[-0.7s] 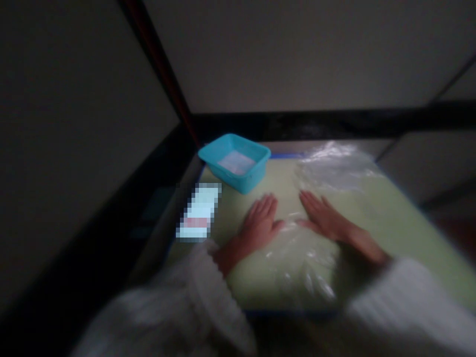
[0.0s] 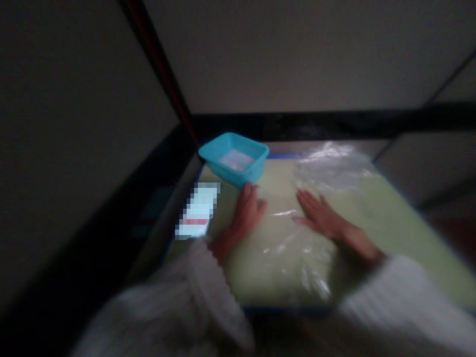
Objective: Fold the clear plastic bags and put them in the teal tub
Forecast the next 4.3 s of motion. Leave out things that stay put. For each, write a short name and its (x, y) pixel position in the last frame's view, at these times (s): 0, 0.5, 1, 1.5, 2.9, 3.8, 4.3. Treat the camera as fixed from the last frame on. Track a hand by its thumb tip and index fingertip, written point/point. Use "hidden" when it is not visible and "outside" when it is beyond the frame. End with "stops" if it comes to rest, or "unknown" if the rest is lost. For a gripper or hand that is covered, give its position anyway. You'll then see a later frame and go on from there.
left hand: (262, 201)/(260, 189) (284, 222)/(283, 202) (277, 220)/(278, 201) unknown
right hand: (296, 220)/(297, 195) (283, 228)/(282, 200) (296, 227)/(291, 199) (312, 223)/(312, 214) (310, 223)/(313, 224) (319, 257)/(321, 262) (324, 277)/(315, 281)

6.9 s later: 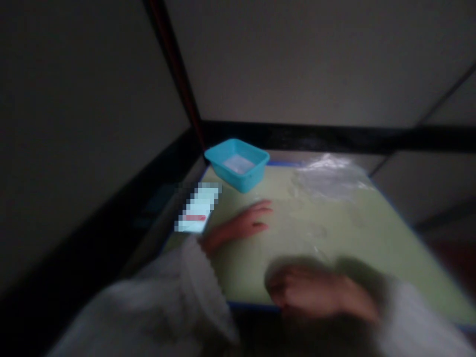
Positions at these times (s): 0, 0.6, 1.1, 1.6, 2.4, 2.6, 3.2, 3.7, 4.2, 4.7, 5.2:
clear plastic bag: (289, 246) (288, 247) (288, 246) (282, 236) (275, 235) (277, 235) (281, 238) (281, 238) (281, 234) (279, 231) (277, 226)
left hand: (265, 228)/(273, 213) (267, 236)/(278, 225) (268, 230)/(277, 225) (252, 201)/(274, 214) (250, 199)/(253, 187) (258, 214)/(264, 200) (274, 234)/(278, 213) (273, 233)/(277, 213) (265, 230)/(268, 209) stops
right hand: (283, 317)/(278, 312) (286, 294)/(288, 286) (286, 286)/(291, 289) (315, 218)/(307, 208) (300, 205)/(301, 192) (282, 224)/(277, 211) (279, 235)/(269, 214) (288, 217)/(289, 201) (286, 216)/(286, 198) (268, 266)/(260, 246) (288, 240)/(281, 232)

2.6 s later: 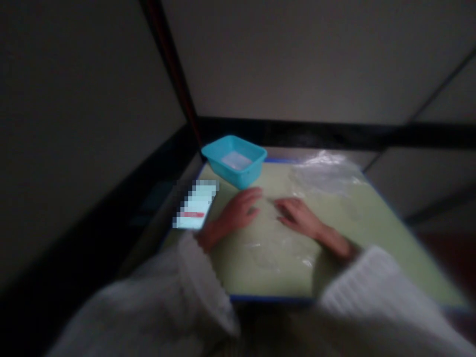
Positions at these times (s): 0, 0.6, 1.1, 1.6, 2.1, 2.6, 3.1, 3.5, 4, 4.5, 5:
clear plastic bag: (275, 230) (279, 233) (280, 233) (279, 229) (277, 226) (275, 221) stops
left hand: (256, 210)/(262, 196) (272, 230)/(275, 209) (272, 229)/(275, 209) (263, 226)/(266, 206) (264, 225)/(265, 205) (264, 225)/(268, 204) (267, 235)/(272, 219) (265, 229)/(272, 211) (252, 237)/(263, 213) (242, 233)/(255, 215) (276, 264)/(287, 231)
right hand: (280, 219)/(274, 206) (277, 230)/(267, 210) (286, 212)/(286, 196) (284, 212)/(283, 194) (267, 260)/(259, 241) (287, 234)/(279, 227) (283, 220)/(283, 216) (283, 221)/(283, 212) (286, 217)/(283, 209) (291, 218)/(287, 208) (293, 214)/(283, 206)

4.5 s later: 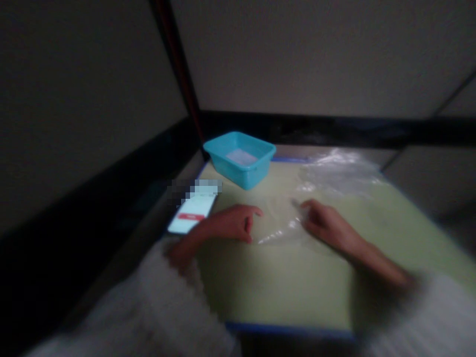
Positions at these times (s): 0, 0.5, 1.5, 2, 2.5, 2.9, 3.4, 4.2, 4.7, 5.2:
clear plastic bag: (285, 225) (286, 225) (286, 225) (286, 225) (287, 226) (285, 226) (281, 226) (285, 224) (287, 229) (292, 235)
left hand: (249, 241)/(264, 219) (294, 280)/(304, 238) (291, 288)/(304, 239) (291, 284)/(306, 243) (272, 262)/(283, 223) (269, 248)/(277, 214) (261, 241)/(269, 206) (269, 241)/(277, 215) (272, 243)/(278, 223) (271, 241)/(283, 223)
right hand: (307, 223)/(301, 212) (310, 218)/(298, 209) (311, 216)/(295, 199) (297, 219)/(292, 201) (297, 220)/(292, 200) (297, 220)/(293, 201) (289, 227)/(280, 205) (308, 211)/(299, 196) (297, 225)/(286, 219) (302, 207)/(298, 198)

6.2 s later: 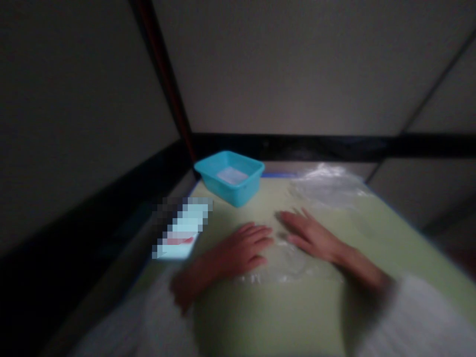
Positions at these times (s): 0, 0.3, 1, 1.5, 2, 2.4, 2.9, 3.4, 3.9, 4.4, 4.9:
clear plastic bag: (284, 254) (284, 254) (282, 254) (281, 255) (280, 255) (282, 255) (284, 256) (285, 257) (281, 271) (291, 283) (293, 284)
right hand: (288, 239)/(279, 219) (288, 250)/(278, 221) (291, 260)/(282, 219) (279, 253)/(272, 217) (278, 256)/(273, 224) (278, 256)/(272, 223) (305, 224)/(295, 214) (302, 224)/(295, 215) (296, 231)/(288, 213) (276, 256)/(263, 231) (293, 242)/(277, 226)

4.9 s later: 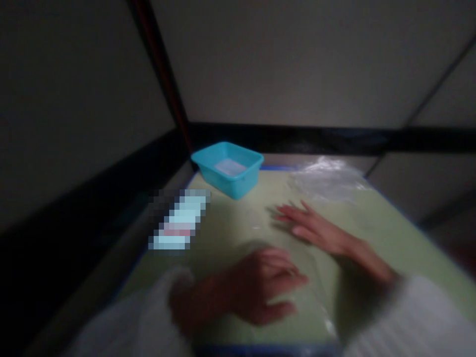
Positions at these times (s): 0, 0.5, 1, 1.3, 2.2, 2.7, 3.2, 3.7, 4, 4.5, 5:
left hand: (295, 309)/(305, 284) (250, 219)/(255, 211) (247, 216)/(251, 208) (251, 219)/(256, 212) (262, 249)/(273, 223) unknown
right hand: (290, 234)/(275, 218) (294, 226)/(281, 209) (305, 209)/(293, 201) (297, 228)/(286, 207) (291, 242)/(279, 215) (298, 213)/(290, 237) (302, 210)/(294, 231) (297, 215)/(292, 238) (303, 215)/(299, 239) (332, 279)/(340, 311) (363, 336)/(347, 330)

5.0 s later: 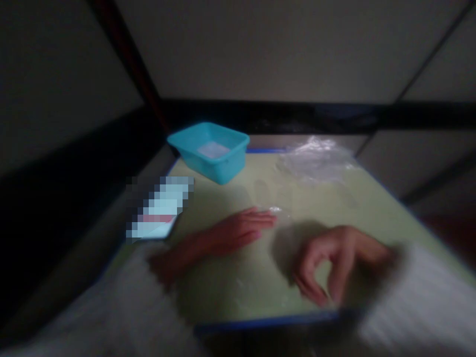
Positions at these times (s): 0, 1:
left hand: (264, 235)/(280, 226) (242, 193)/(259, 207)
right hand: (343, 306)/(329, 301) (293, 290)/(299, 292)

